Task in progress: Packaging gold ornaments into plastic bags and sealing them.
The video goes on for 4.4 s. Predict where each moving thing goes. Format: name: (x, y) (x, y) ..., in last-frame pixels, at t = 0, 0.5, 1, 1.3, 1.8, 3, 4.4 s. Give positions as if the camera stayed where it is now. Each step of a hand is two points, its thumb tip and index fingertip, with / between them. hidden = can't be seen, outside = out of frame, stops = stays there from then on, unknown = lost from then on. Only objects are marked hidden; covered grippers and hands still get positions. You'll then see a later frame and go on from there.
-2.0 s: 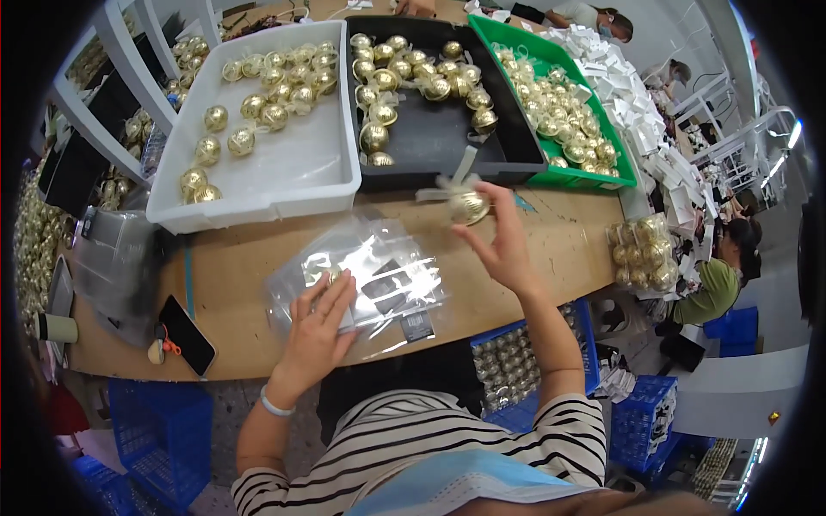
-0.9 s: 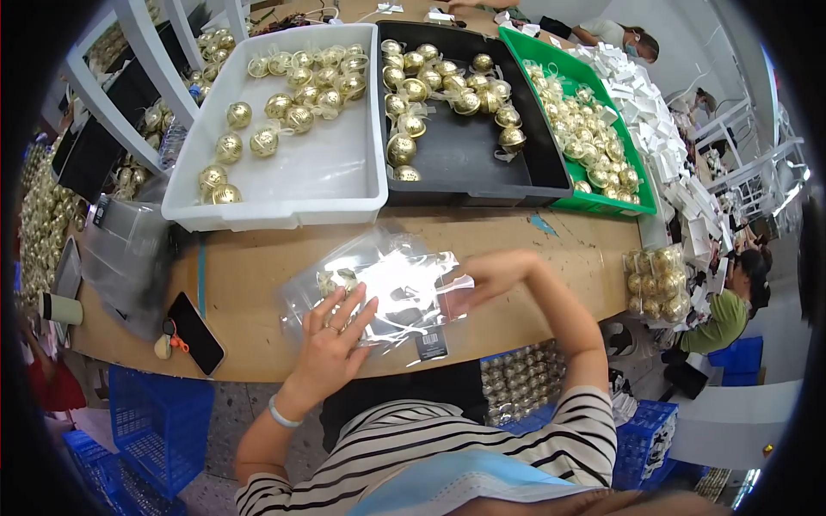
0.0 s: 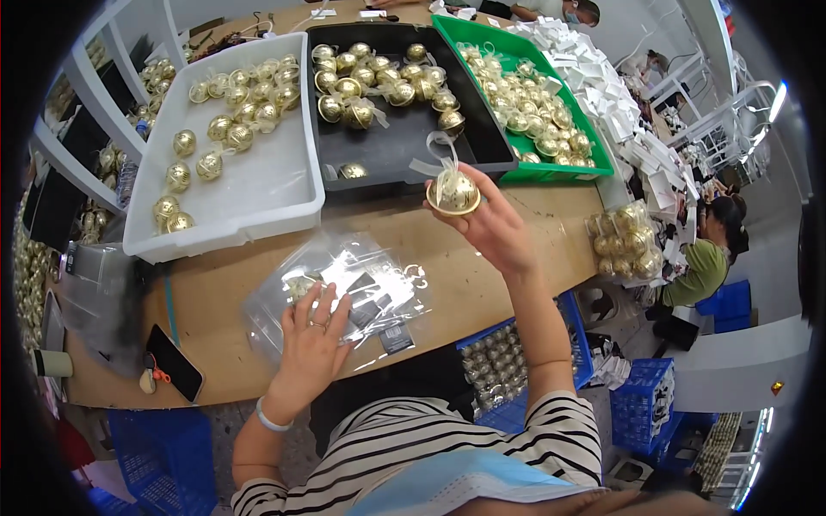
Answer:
gold ball ornament: (453, 192) (404, 293) (340, 276) stops
gold ball ornament: (359, 115) (359, 115) (359, 115) (359, 115) (448, 187) hidden hidden
left hand: (350, 345)/(346, 300) (348, 341)/(342, 287) (347, 336)/(363, 293) (347, 340)/(358, 296) (343, 344)/(357, 293) (341, 348)/(356, 308) (365, 330)/(365, 301)
right hand: (479, 198)/(454, 164) (413, 312)/(397, 273) (374, 285)/(365, 257) (377, 139)/(368, 98) (449, 208)/(455, 142) (481, 221)/(474, 221) (487, 247)/(483, 209)

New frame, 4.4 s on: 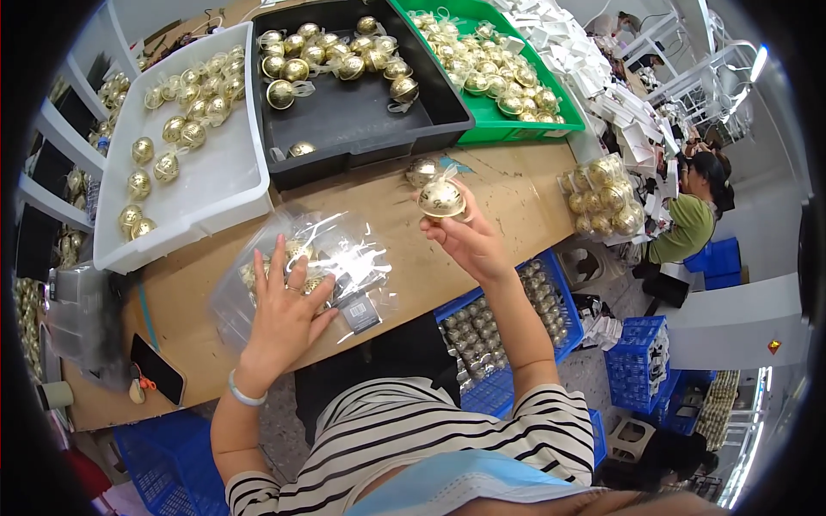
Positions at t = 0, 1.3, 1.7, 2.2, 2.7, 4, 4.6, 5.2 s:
clear plastic bag with black label: (320, 271) (312, 266) (309, 265) (318, 263) (312, 267) (269, 334) (291, 312) (283, 351)
gold ball ornament: (441, 200) (327, 240) (325, 236) (325, 236) (325, 236) hidden hidden hidden
gold ball ornament: (422, 173) (422, 173) (433, 179) (414, 223) (347, 267) hidden hidden hidden
left hand: (331, 311)/(328, 281) (329, 312)/(339, 264) (328, 309)/(336, 265) (324, 308)/(331, 257) (327, 304)/(308, 230) (302, 341)/(251, 332) (304, 342)/(253, 322) (281, 380)/(226, 332)
right hand: (447, 212)/(442, 174) (349, 254)/(338, 220) (442, 194)/(429, 173) (415, 239)/(416, 206) (367, 275)/(345, 244) (267, 298)/(257, 281) (307, 299)/(279, 228) (339, 330)/(304, 305)

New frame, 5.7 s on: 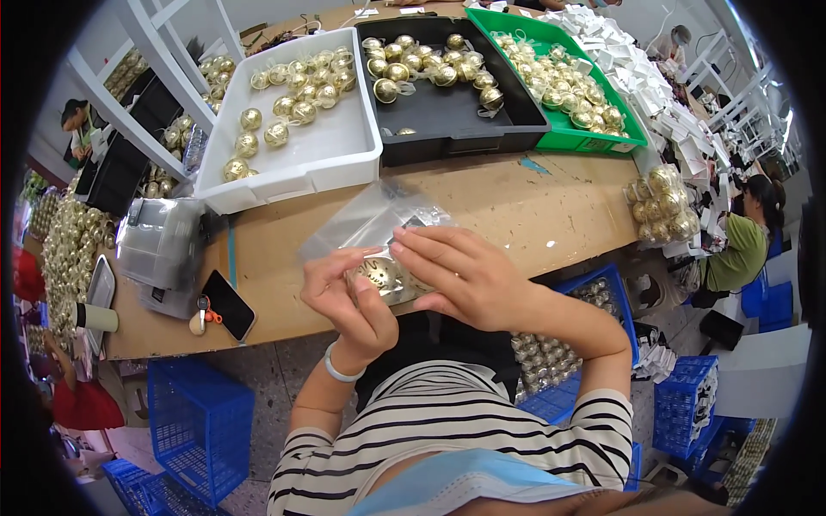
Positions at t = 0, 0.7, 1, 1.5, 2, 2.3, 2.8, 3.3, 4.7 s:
clear plastic bag with black label: (387, 276) (392, 251) (368, 216) (414, 265) (605, 181) (679, 190) stops
clear plastic bag with black label: hidden hidden hidden hidden hidden (378, 254) (395, 255) (392, 251) (407, 249)
left hand: (364, 276)/(340, 259) (365, 277)/(348, 285) (393, 269)/(382, 305) (397, 264)/(375, 258) (488, 218)/(469, 160) (362, 249)/(333, 204) (367, 216)/(356, 202) (412, 277)/(400, 254) (391, 293)/(357, 248)
right hand: (413, 297)/(400, 242) (422, 265)/(420, 251) (432, 248)/(432, 239) (445, 255)/(415, 233) (640, 194)/(645, 165) (703, 200)/(692, 201) (422, 236)/(435, 195) (425, 278)/(405, 268) (445, 324)/(458, 275)

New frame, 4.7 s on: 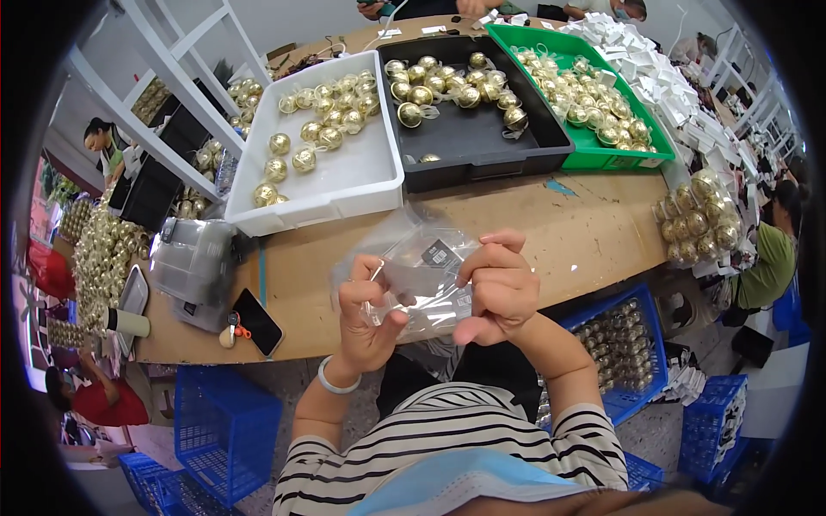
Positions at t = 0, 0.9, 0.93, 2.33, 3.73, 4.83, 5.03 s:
clear plastic bag with black label: (419, 281) (408, 292) (408, 292) (406, 303) (416, 274) (435, 277) (428, 282)
gold ball ornament: (275, 170) (275, 170) (275, 170) (275, 170) (456, 189) (509, 268) (488, 269)
gold ball ornament: (305, 160) (305, 160) (305, 160) (305, 160) (456, 206) (476, 216) (476, 216)
left hand: (403, 322)/(373, 279) (359, 283)/(369, 281) (358, 279)/(369, 280) (448, 345)/(381, 358) (415, 324)/(423, 287) (411, 322)/(410, 269) (405, 324)/(404, 270)
right hand: (451, 355)/(470, 306) (435, 263)/(429, 273) (436, 260)/(429, 271) (433, 298)/(411, 242) (464, 215)/(443, 184) (512, 296)/(508, 256) (504, 295)/(484, 253)

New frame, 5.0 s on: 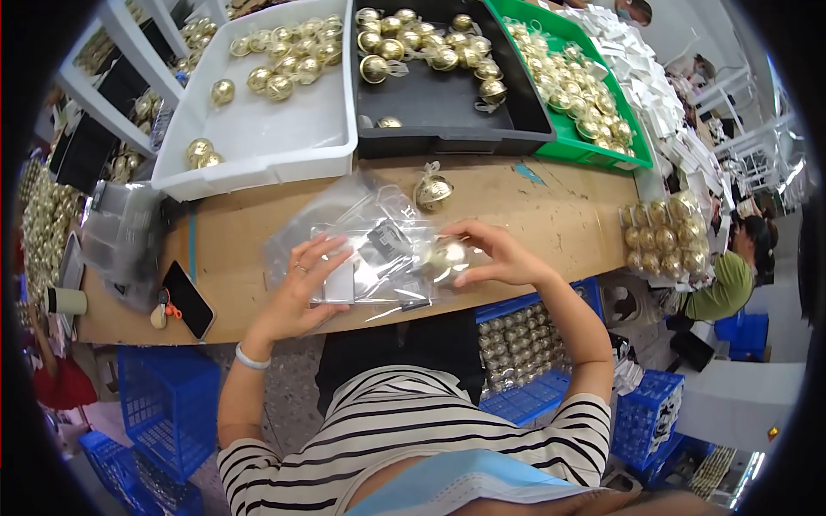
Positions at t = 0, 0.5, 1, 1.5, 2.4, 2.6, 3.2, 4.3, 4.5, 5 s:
clear plastic bag with black label: (374, 264) (362, 261) (370, 250) (372, 252) (374, 251) (375, 254) (371, 246) (373, 247) (375, 250) (371, 245)
gold ball ornament: (445, 261) (336, 243) (321, 231) stops
gold ball ornament: (432, 192) (432, 192) (432, 192) (481, 216) (350, 280) hidden hidden (337, 277) hidden hidden
gold ball ornament: (388, 124) (388, 124) (388, 124) (388, 124) (388, 124) (388, 124) (391, 124) (484, 231) (430, 254) (362, 230)
left hand: (346, 309)/(348, 250) (355, 304)/(354, 248) (351, 304)/(358, 252) (349, 299)/(339, 242) (358, 302)/(345, 243) (359, 302)/(357, 251) (362, 299)/(364, 249) (355, 294)/(358, 238) (357, 298)/(357, 237) (355, 296)/(374, 252)
right hand: (458, 287)/(441, 237) (356, 262)/(351, 234) (466, 245)/(459, 217) (478, 236)/(485, 198) (366, 283)/(348, 259) (364, 281)/(347, 263) (389, 132)/(377, 115) (482, 256)/(488, 214) (439, 271)/(436, 224) (380, 258)/(381, 213)

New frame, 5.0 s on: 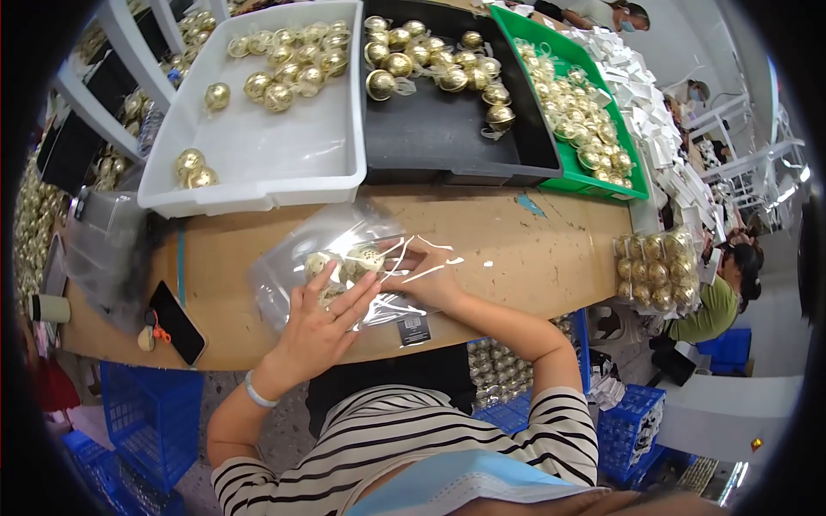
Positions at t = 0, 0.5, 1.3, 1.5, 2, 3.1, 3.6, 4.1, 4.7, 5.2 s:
gold ball ornament: (499, 117) (500, 114) (459, 265) (409, 288) (382, 300) stops
gold ball ornament: hidden hidden hidden hidden hidden (563, 156) (557, 202) (531, 274) (505, 255) (397, 252)
left hand: (353, 328)/(376, 286) (357, 327)/(376, 282) (359, 326)/(375, 277) (353, 331)/(368, 283) (358, 329)/(382, 298) (368, 322)/(387, 293) (368, 322)/(389, 293) (371, 318)/(387, 292) (370, 320)/(392, 281) (369, 323)/(397, 275)
right hand: (380, 289)/(381, 242) (497, 121)/(482, 114) (448, 279)/(460, 239) (415, 309)/(403, 273) (473, 302)/(461, 292) (557, 134)/(568, 137) (528, 211)/(553, 190) (516, 289)/(519, 272) (510, 271)/(508, 236) (412, 268)/(410, 236)

